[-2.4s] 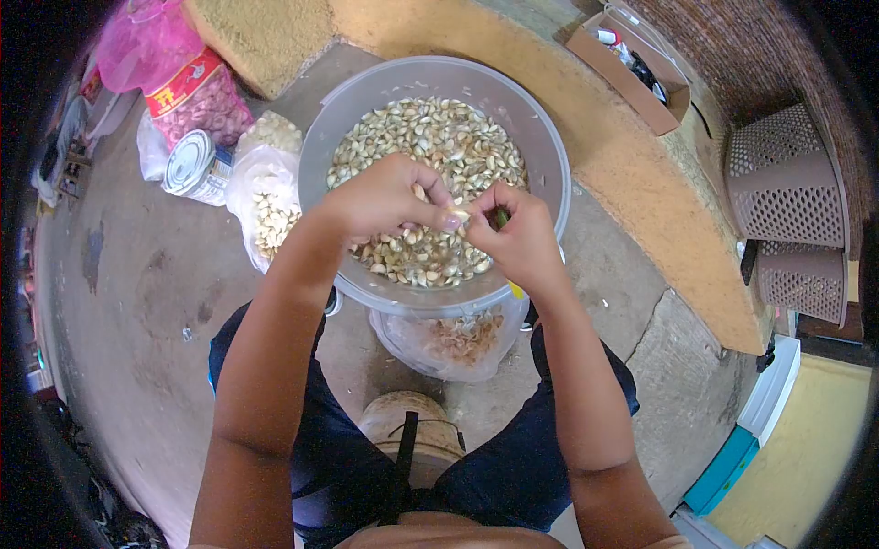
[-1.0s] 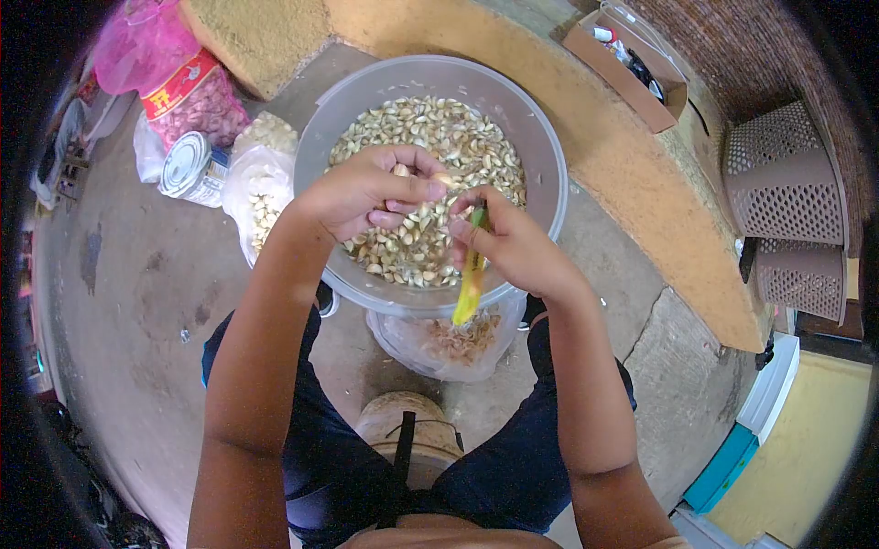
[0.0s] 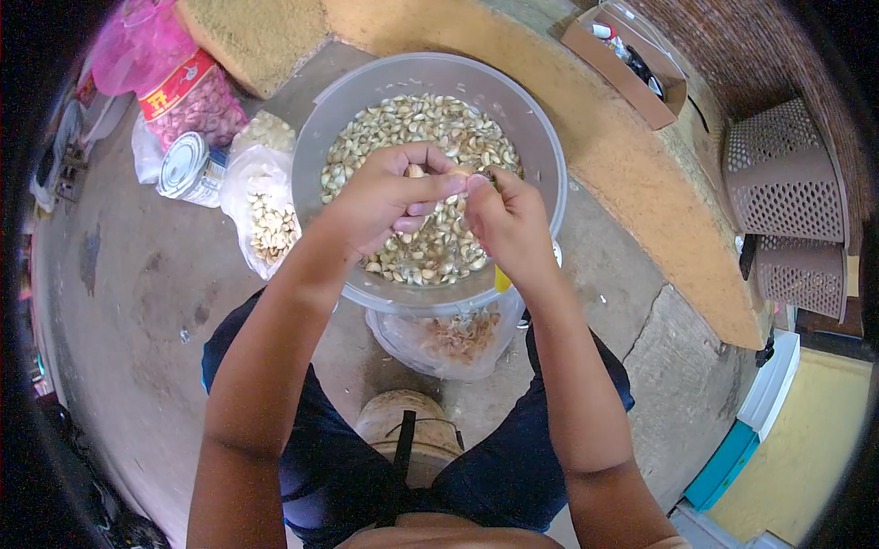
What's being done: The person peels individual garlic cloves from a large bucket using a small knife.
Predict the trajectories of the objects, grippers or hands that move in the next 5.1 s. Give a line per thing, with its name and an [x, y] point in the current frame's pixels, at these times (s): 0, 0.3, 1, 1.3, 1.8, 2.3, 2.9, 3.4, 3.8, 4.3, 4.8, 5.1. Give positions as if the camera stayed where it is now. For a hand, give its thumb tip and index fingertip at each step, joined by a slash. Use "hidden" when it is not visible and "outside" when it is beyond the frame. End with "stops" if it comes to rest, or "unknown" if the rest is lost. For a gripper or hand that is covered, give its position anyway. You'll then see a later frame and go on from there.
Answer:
small yellow-green knife: [499, 247] [491, 250] [494, 219] [487, 212] [509, 224] [504, 230] [497, 200] [504, 228] [494, 204] [500, 223] stops
left hand: [460, 180]/[454, 181] [460, 178]/[453, 180] [451, 173]/[453, 184] [450, 164]/[451, 176] [463, 183]/[457, 195] [455, 187]/[445, 191] [451, 181]/[444, 177] [449, 174]/[443, 178] [450, 181]/[442, 177] [448, 181]/[440, 173] [442, 189]/[436, 184] [441, 175]/[436, 178]
right hand: [469, 184]/[466, 200] [462, 185]/[454, 204] [464, 199]/[482, 206] [455, 204]/[474, 202] [475, 179]/[478, 178] [477, 176]/[477, 180] [460, 189]/[475, 181] [474, 171]/[474, 175] [457, 194]/[469, 184] [465, 180]/[471, 182] [455, 189]/[462, 190] [456, 186]/[458, 180]

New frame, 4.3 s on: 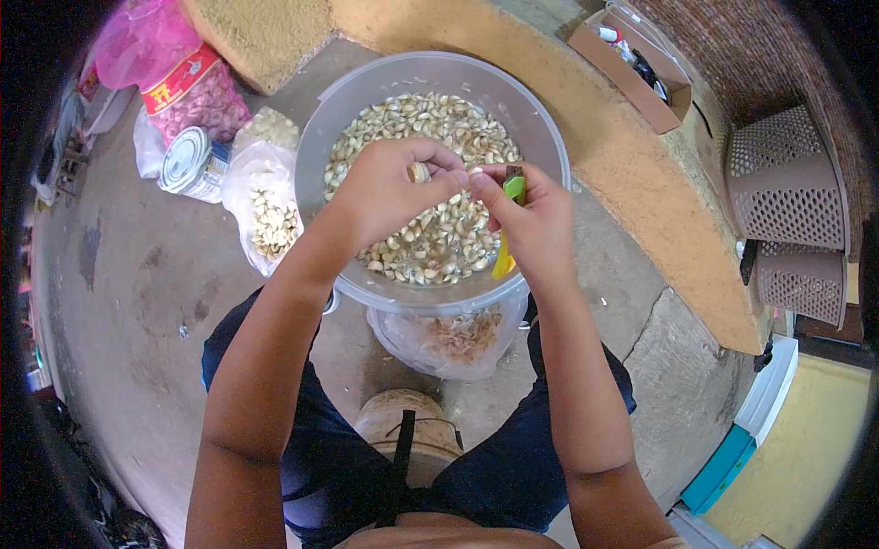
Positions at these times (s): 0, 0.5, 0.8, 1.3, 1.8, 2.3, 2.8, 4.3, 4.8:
small yellow-green knife: [508, 225] [504, 227] [502, 227] [504, 225] [502, 234] [514, 204] [508, 202] [504, 199] [509, 236]
right hand: [474, 181]/[479, 182] [464, 190]/[470, 190] [465, 186]/[467, 181] [467, 187]/[470, 170] [467, 190]/[470, 180] [476, 192]/[490, 183] [477, 197]/[487, 184] [475, 194]/[485, 175] [489, 170]/[487, 169]

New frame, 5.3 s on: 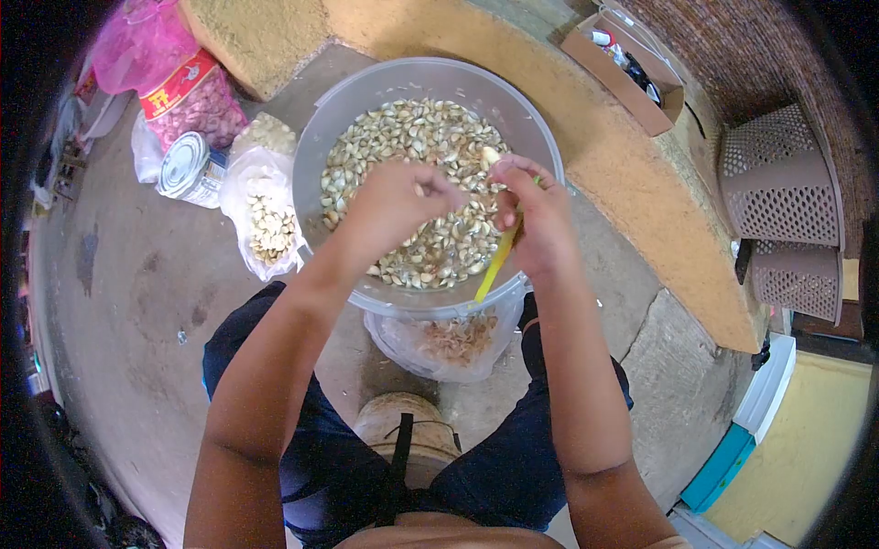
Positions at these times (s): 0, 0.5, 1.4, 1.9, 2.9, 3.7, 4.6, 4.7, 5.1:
small yellow-green knife: [504, 244] [491, 214] [399, 229] [484, 212] [484, 219] [507, 246] [519, 250] [522, 256] [520, 267]
garlic clove: hidden hidden hidden hidden [448, 206] [470, 181] [469, 211] [470, 217] [475, 207]
left hand: [456, 206]/[450, 202] [449, 341]/[449, 334] [464, 341]/[469, 330] [461, 327]/[461, 308] [458, 173]/[477, 193] [456, 182]/[459, 174] [451, 221]/[441, 213] [449, 230]/[439, 222] [460, 213]/[456, 211]
right hand: [501, 166]/[497, 164] [482, 219]/[490, 212] [388, 232]/[389, 217] [467, 214]/[469, 199] [450, 225]/[467, 201] [472, 203]/[477, 188] [470, 219]/[468, 210] [470, 226]/[466, 216] [484, 209]/[466, 217]

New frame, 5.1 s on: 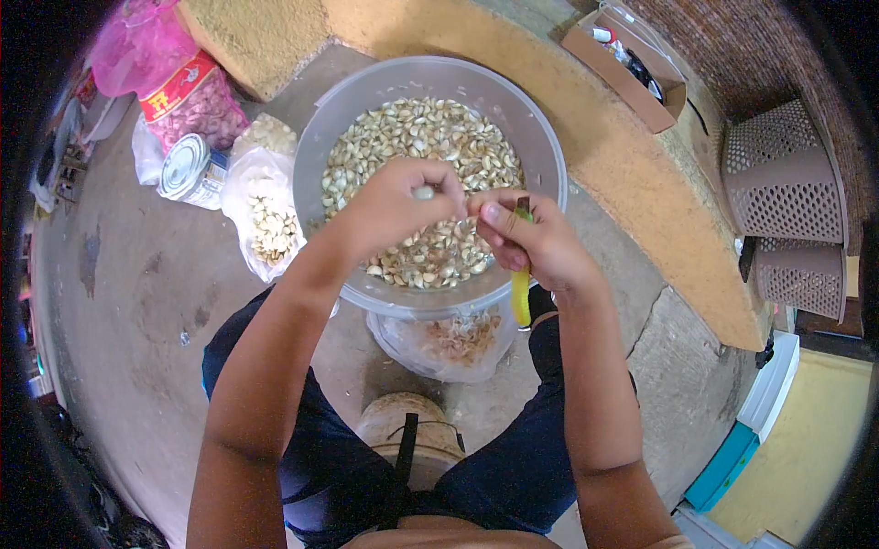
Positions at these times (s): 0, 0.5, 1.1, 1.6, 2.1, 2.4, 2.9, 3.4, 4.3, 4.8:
small yellow-green knife: [522, 266] [500, 277] [508, 243] [502, 234] [501, 236] [500, 236] [495, 202] [507, 227] [509, 245] [519, 246]
garlic clove: [475, 206] [467, 174] [461, 175] [469, 184] [467, 184] [467, 189] [463, 182] [459, 175] [472, 174] [490, 188]
left hand: [460, 212]/[456, 210] [471, 189]/[472, 175] [458, 190]/[455, 171] [462, 200]/[463, 181] [461, 206]/[459, 188] [455, 207]/[458, 188] [459, 206]/[459, 187] [449, 198]/[459, 166] [464, 192]/[463, 186] [447, 167]/[440, 173]
right hand: [485, 207]/[467, 215] [480, 171]/[460, 196] [464, 197]/[489, 201] [460, 194]/[486, 199] [459, 198]/[483, 204] [462, 199]/[482, 209] [465, 192]/[487, 207] [459, 193]/[480, 179] [471, 182]/[472, 175] [496, 192]/[473, 175]

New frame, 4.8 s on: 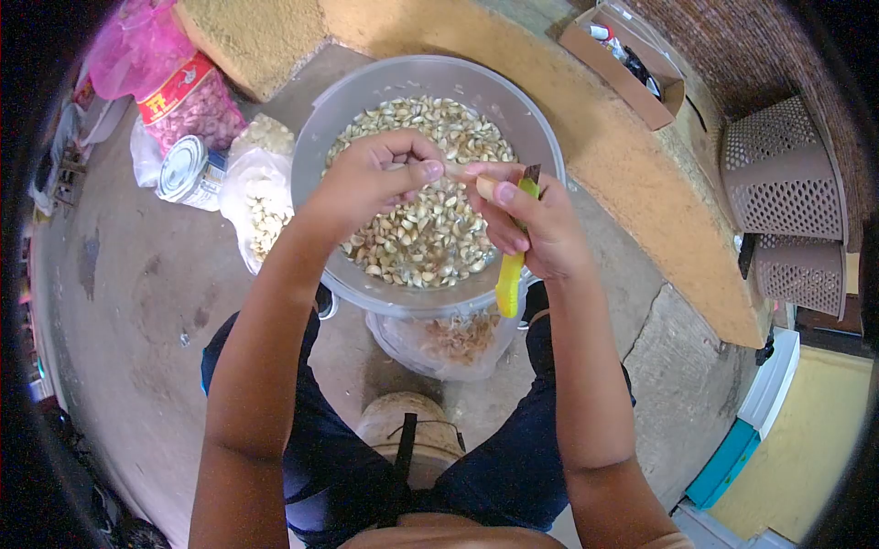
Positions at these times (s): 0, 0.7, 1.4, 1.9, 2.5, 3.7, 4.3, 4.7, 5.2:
garlic clove: [486, 187] [474, 185] [474, 194] [477, 190] [464, 183] [465, 173] [481, 164] [494, 164] [488, 170]
left hand: [443, 166]/[437, 172] [468, 198]/[467, 173] [451, 187]/[447, 186] [463, 193]/[453, 194] [455, 187]/[444, 185] [448, 176]/[445, 177] [441, 162]/[442, 170] [471, 324]/[467, 317] [467, 355]/[474, 331]
right hand: [492, 191]/[469, 174] [485, 192]/[477, 177] [486, 187]/[469, 189] [495, 181]/[475, 180] [468, 183]/[467, 180] [462, 192]/[465, 180] [479, 168]/[477, 167] [491, 169]/[493, 170] [483, 178]/[488, 175]

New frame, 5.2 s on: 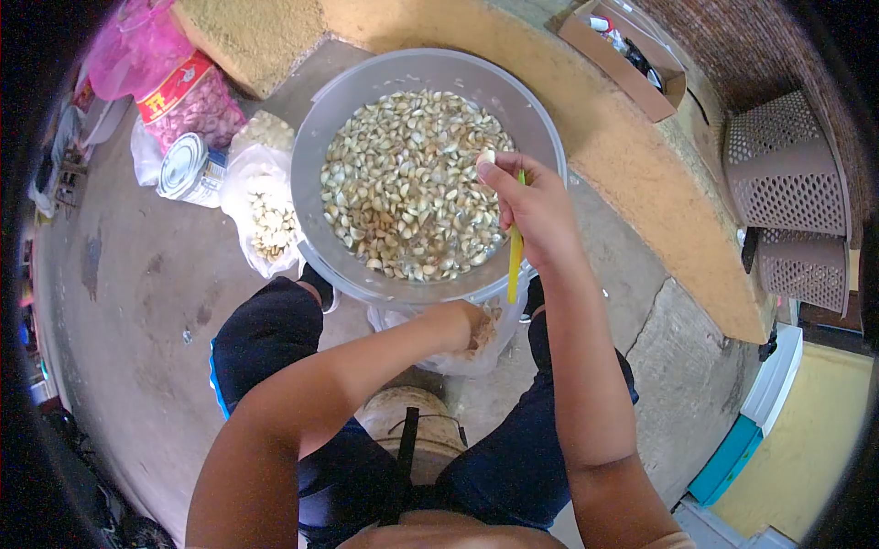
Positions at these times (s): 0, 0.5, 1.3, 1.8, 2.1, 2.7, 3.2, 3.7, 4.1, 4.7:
small yellow-green knife: [516, 237] [538, 256] [452, 205] [540, 253] [503, 242] [509, 239] [511, 251] [516, 256] [516, 249] [509, 246]
left hand: [467, 349]/[475, 324] [470, 353]/[477, 349] [484, 356]/[493, 350] [471, 175]/[472, 166] [468, 165]/[472, 153] [464, 161]/[481, 165] [462, 163]/[482, 169] [467, 168]/[483, 176] [479, 158]/[490, 169] [483, 159]/[490, 162]
right hand: [480, 168]/[486, 166] [498, 236]/[508, 235] [431, 204]/[439, 190] [496, 178]/[512, 191] [485, 171]/[493, 195] [471, 178]/[467, 192] [486, 170]/[465, 197] [487, 175]/[477, 213] [498, 167]/[475, 187] [501, 162]/[491, 194]

